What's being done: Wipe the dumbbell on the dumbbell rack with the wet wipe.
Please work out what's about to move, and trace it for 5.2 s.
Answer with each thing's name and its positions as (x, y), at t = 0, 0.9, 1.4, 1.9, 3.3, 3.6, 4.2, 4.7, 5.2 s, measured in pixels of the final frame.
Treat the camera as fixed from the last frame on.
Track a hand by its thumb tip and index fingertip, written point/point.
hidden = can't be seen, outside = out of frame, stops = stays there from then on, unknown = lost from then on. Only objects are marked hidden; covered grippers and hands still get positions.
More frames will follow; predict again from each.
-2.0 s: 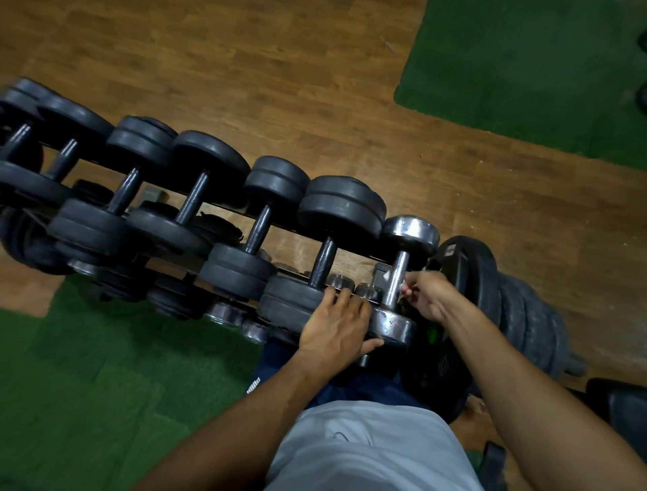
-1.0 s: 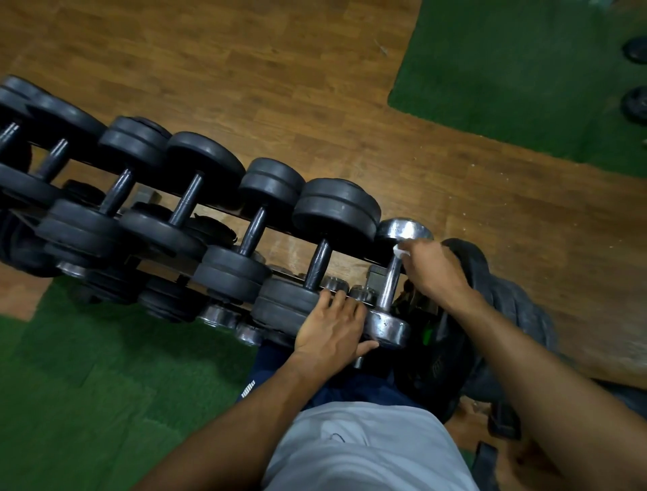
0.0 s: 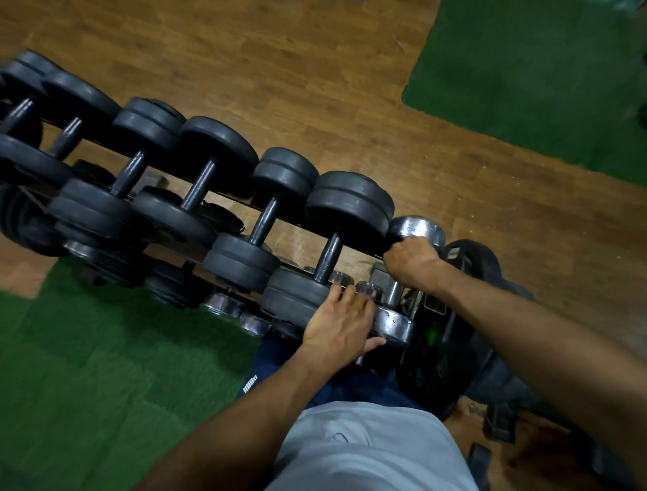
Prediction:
white wet wipe: (400, 260) (408, 285) (402, 301) (411, 278) (287, 305) (136, 322) outside outside outside
left hand: (380, 336)/(358, 301) (380, 336)/(359, 300) (381, 337)/(358, 303) (382, 337)/(359, 302) (247, 367)/(238, 307) (91, 379)/(71, 333) outside outside outside
right hand: (393, 257)/(393, 261) (413, 292)/(411, 290) (412, 309)/(404, 313) (410, 291)/(399, 274) (283, 305)/(287, 298) (129, 321)/(141, 319) outside outside outside

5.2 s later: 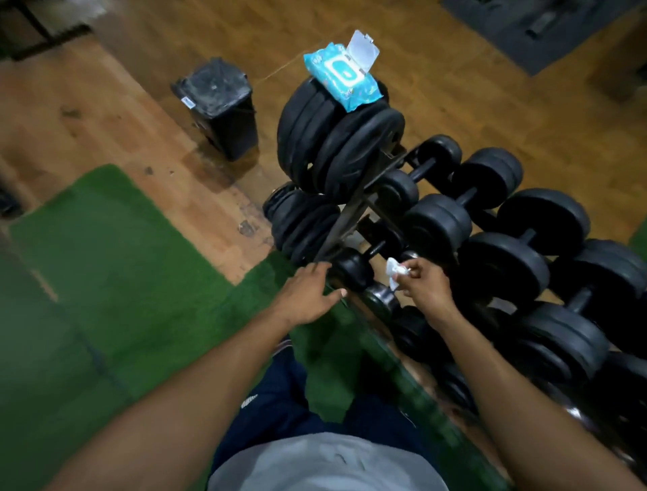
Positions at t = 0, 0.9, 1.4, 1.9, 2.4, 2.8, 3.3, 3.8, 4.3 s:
white wet wipe: (395, 271) (378, 262) (376, 252) (378, 259) (371, 256) (371, 249) (372, 241) (379, 245) (371, 253)
left hand: (344, 289)/(327, 263) (339, 254)/(335, 237) (347, 259)/(343, 245) (362, 250)/(350, 244) (355, 245)/(346, 245) stops
right hand: (393, 276)/(399, 273) (384, 247)/(386, 269) (376, 254)/(378, 260) (380, 258)/(386, 255) (368, 262)/(360, 257) (365, 251)/(361, 252) (364, 249)/(361, 246) (378, 256)/(381, 245) (372, 260)/(368, 260)

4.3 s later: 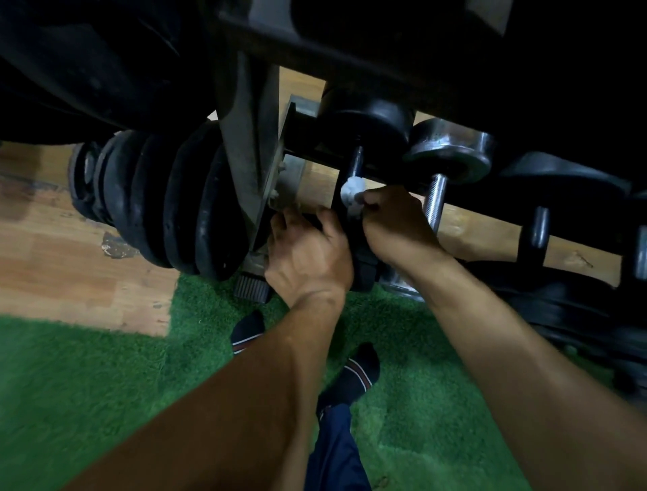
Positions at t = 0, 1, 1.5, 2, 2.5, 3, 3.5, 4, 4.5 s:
white wet wipe: (353, 192) (364, 189) (337, 157) hidden hidden hidden (366, 175) (388, 175) (437, 213)
left hand: (318, 204)/(294, 203) (319, 204)/(292, 202) (317, 204)/(293, 203) (316, 203)/(296, 201) (316, 202)/(295, 201) (318, 204)/(293, 201) (317, 202)/(291, 198) (330, 206)/(302, 198) (386, 265)/(368, 223)
right hand: (366, 209)/(355, 211) (368, 191)/(363, 190) (354, 157)/(348, 156) unknown

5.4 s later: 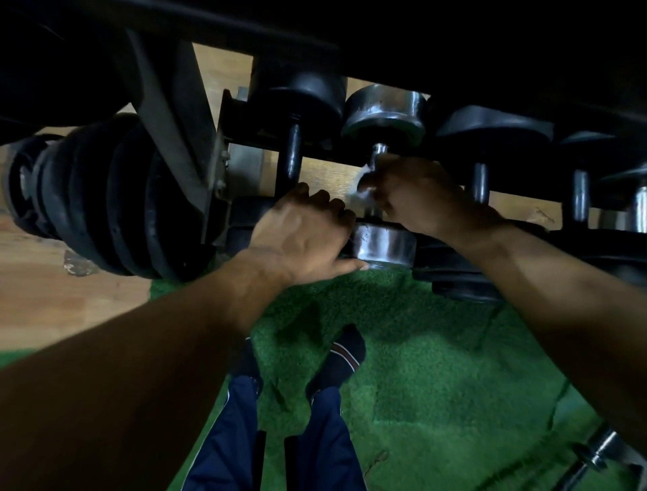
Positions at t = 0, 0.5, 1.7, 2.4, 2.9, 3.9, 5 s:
white wet wipe: (362, 185) (368, 168) (388, 162) (390, 166) (375, 207) (363, 190) (351, 150)
right hand: (378, 197)/(364, 193) (385, 183)/(368, 173) (389, 185)/(382, 149) (398, 184)/(387, 182) (387, 203)/(380, 203) (393, 199)/(381, 187) (370, 161)/(360, 161)

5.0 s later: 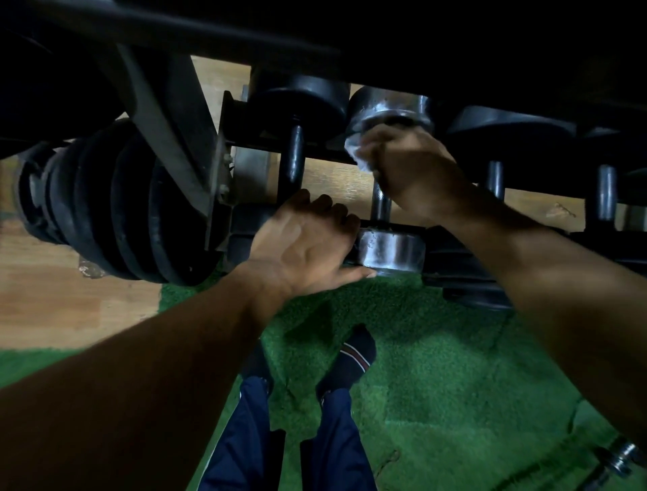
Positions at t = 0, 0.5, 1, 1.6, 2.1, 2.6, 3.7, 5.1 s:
white wet wipe: (356, 151) hidden hidden (395, 217) (395, 218) (407, 167) (526, 183) (521, 170)
left hand: (372, 268)/(336, 226) (373, 269)/(338, 222) (371, 269)/(336, 223) (371, 271)/(336, 226) (375, 270)/(339, 223) (372, 269)/(336, 224) (512, 240)/(451, 228) (512, 237)/(453, 223)
right hand: (376, 162)/(366, 162) (370, 186)/(376, 188) (376, 216)/(369, 217) (397, 211)/(397, 208) (408, 214)/(392, 214) (410, 177)/(404, 163) (524, 202)/(524, 206) (530, 178)/(517, 189)

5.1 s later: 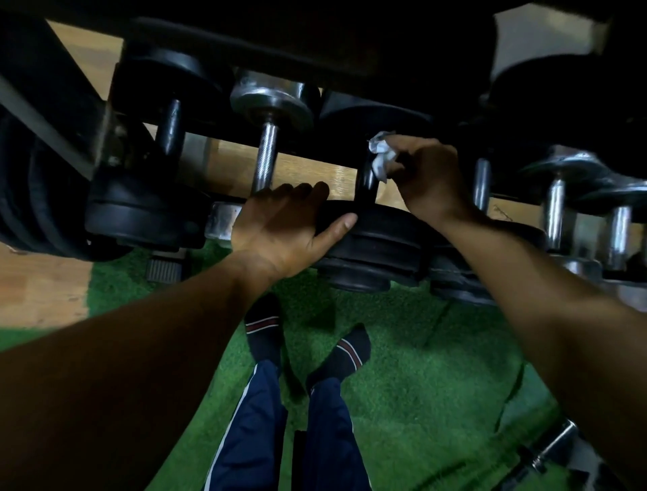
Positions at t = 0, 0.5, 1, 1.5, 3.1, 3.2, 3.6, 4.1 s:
white wet wipe: (382, 155) (381, 163) (375, 183) (377, 198) hidden hidden (391, 187) (388, 176)
right hand: (391, 163)/(381, 174) (382, 161)/(383, 174) (368, 181)/(381, 187) (377, 195)/(375, 203) unknown

